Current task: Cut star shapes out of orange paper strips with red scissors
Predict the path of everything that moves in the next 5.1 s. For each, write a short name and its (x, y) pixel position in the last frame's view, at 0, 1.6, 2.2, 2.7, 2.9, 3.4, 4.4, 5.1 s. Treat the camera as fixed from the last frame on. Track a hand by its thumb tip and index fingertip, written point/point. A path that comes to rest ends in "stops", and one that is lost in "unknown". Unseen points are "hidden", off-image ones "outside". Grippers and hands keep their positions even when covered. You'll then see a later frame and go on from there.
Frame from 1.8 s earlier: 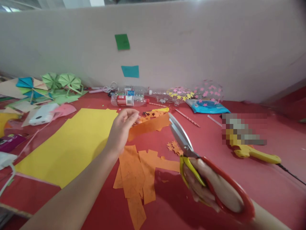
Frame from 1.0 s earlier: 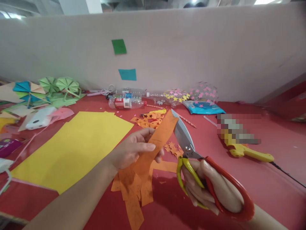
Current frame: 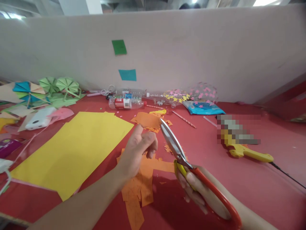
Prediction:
red and yellow scissors: (187, 166) (181, 171) (182, 170) (181, 170) (181, 170) (182, 169) (179, 170) (178, 171)
orange paper strip: (148, 121) (138, 121) (135, 123) (126, 132) (127, 132) (128, 131) (141, 117) (143, 123)
left hand: (155, 132)/(156, 132) (146, 130)/(146, 135) (146, 131)/(147, 138) (150, 133)/(153, 141) (151, 134)/(154, 142) (151, 134)/(153, 142) (142, 128)/(140, 137) (142, 126)/(141, 136)
right hand: (180, 171)/(185, 188) (176, 175)/(190, 190) (178, 176)/(187, 192) (180, 177)/(183, 196) (179, 176)/(181, 197) (175, 173)/(182, 194) (176, 175)/(187, 193) (177, 180)/(185, 194)

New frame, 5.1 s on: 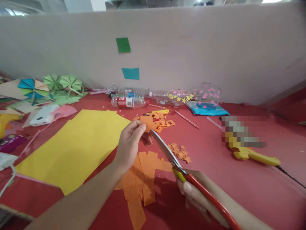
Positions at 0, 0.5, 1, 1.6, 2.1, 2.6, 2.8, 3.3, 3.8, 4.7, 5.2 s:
orange paper strip: (146, 121) (149, 123) (149, 123) (152, 122) (152, 124) (152, 124) (153, 124) (152, 122) (152, 123) (152, 123) (159, 123)
left hand: (146, 125)/(144, 135) (148, 127)/(148, 137) (148, 128)/(146, 137) (151, 129)/(155, 137) (149, 130)/(149, 138) (148, 130)/(148, 138) (149, 129)/(149, 137) (150, 129)/(150, 139) (154, 132)/(155, 141) (154, 133)/(155, 142) (148, 127)/(151, 134)
right hand: (181, 181)/(188, 195) (181, 182)/(190, 195) (180, 180)/(190, 194) (180, 172)/(187, 192) (180, 175)/(191, 193) (174, 176)/(194, 192) (173, 176)/(193, 193) (182, 177)/(191, 194) (177, 180)/(185, 196) (176, 174)/(187, 195) (173, 175)/(188, 193)

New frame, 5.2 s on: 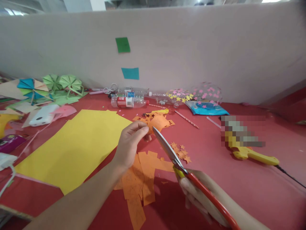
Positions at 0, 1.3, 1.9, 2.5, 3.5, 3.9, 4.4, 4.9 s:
orange paper strip: (158, 123) (169, 131) (172, 134) (170, 133) (160, 127) (161, 126) (157, 128) (150, 132)
left hand: (147, 127)/(150, 133) (150, 129)/(152, 136) (150, 129)/(151, 136) (149, 129)/(150, 137) (153, 133)/(153, 144) (153, 134)/(151, 146) (154, 134)/(153, 146) (149, 134)/(146, 145)
right hand: (173, 174)/(188, 192) (182, 176)/(191, 193) (173, 175)/(193, 191) (172, 176)/(192, 191) (179, 177)/(190, 197) (173, 178)/(182, 199) (170, 175)/(185, 195) (172, 176)/(186, 192)

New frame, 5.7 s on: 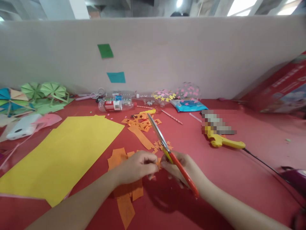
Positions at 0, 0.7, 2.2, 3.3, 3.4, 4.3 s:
red and yellow scissors: (168, 151) (171, 150) (168, 157) stops
small orange paper star: (159, 163) (165, 163) (139, 132) (138, 130) stops
left hand: (155, 170)/(152, 176) (162, 165)/(161, 171) (139, 133)/(141, 141) (137, 132)/(139, 139) stops
right hand: (161, 166)/(165, 168) (168, 165)/(169, 166) (161, 169)/(175, 175) (157, 166)/(174, 175) stops

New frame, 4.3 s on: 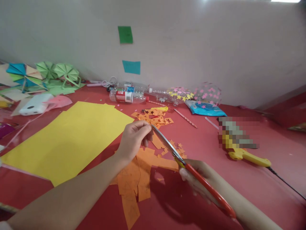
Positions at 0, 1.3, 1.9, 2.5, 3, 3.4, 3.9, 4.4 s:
red and yellow scissors: (183, 162) (181, 165) (179, 161) (204, 140) (201, 141) (201, 142) (201, 143) (200, 148)
orange paper strip: (156, 142) (156, 142) (156, 142) (156, 142) (156, 142) (156, 142) (162, 145) (168, 148)
small orange paper star: (152, 126) (153, 128) (153, 129) (173, 146) hidden hidden hidden hidden
left hand: (151, 127)/(152, 137) (153, 130)/(153, 142) (153, 131)/(152, 141) (168, 146)/(164, 150) (162, 140)/(164, 143) (158, 143)/(159, 144) (158, 139)/(159, 143) (162, 148)/(170, 153)
right hand: (172, 170)/(188, 181) (174, 168)/(186, 186) (169, 167)/(184, 179) (193, 139)/(195, 153) (189, 140)/(193, 154) (189, 142)/(196, 157) (187, 143)/(195, 156) (186, 150)/(197, 164)

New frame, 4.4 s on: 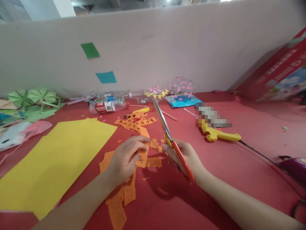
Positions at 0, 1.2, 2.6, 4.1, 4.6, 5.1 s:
red and yellow scissors: (172, 141) (183, 139) (161, 154) (158, 161) stops
orange paper strip: (143, 148) (162, 152) (123, 146) (121, 148) stops
left hand: (139, 150)/(147, 153) (161, 166)/(155, 170) (128, 134)/(128, 143) (124, 132)/(127, 141) stops
right hand: (160, 146)/(172, 156) (163, 148)/(175, 157) (151, 165)/(166, 170) (145, 171)/(163, 181) (146, 171)/(164, 180) (146, 171)/(166, 178)

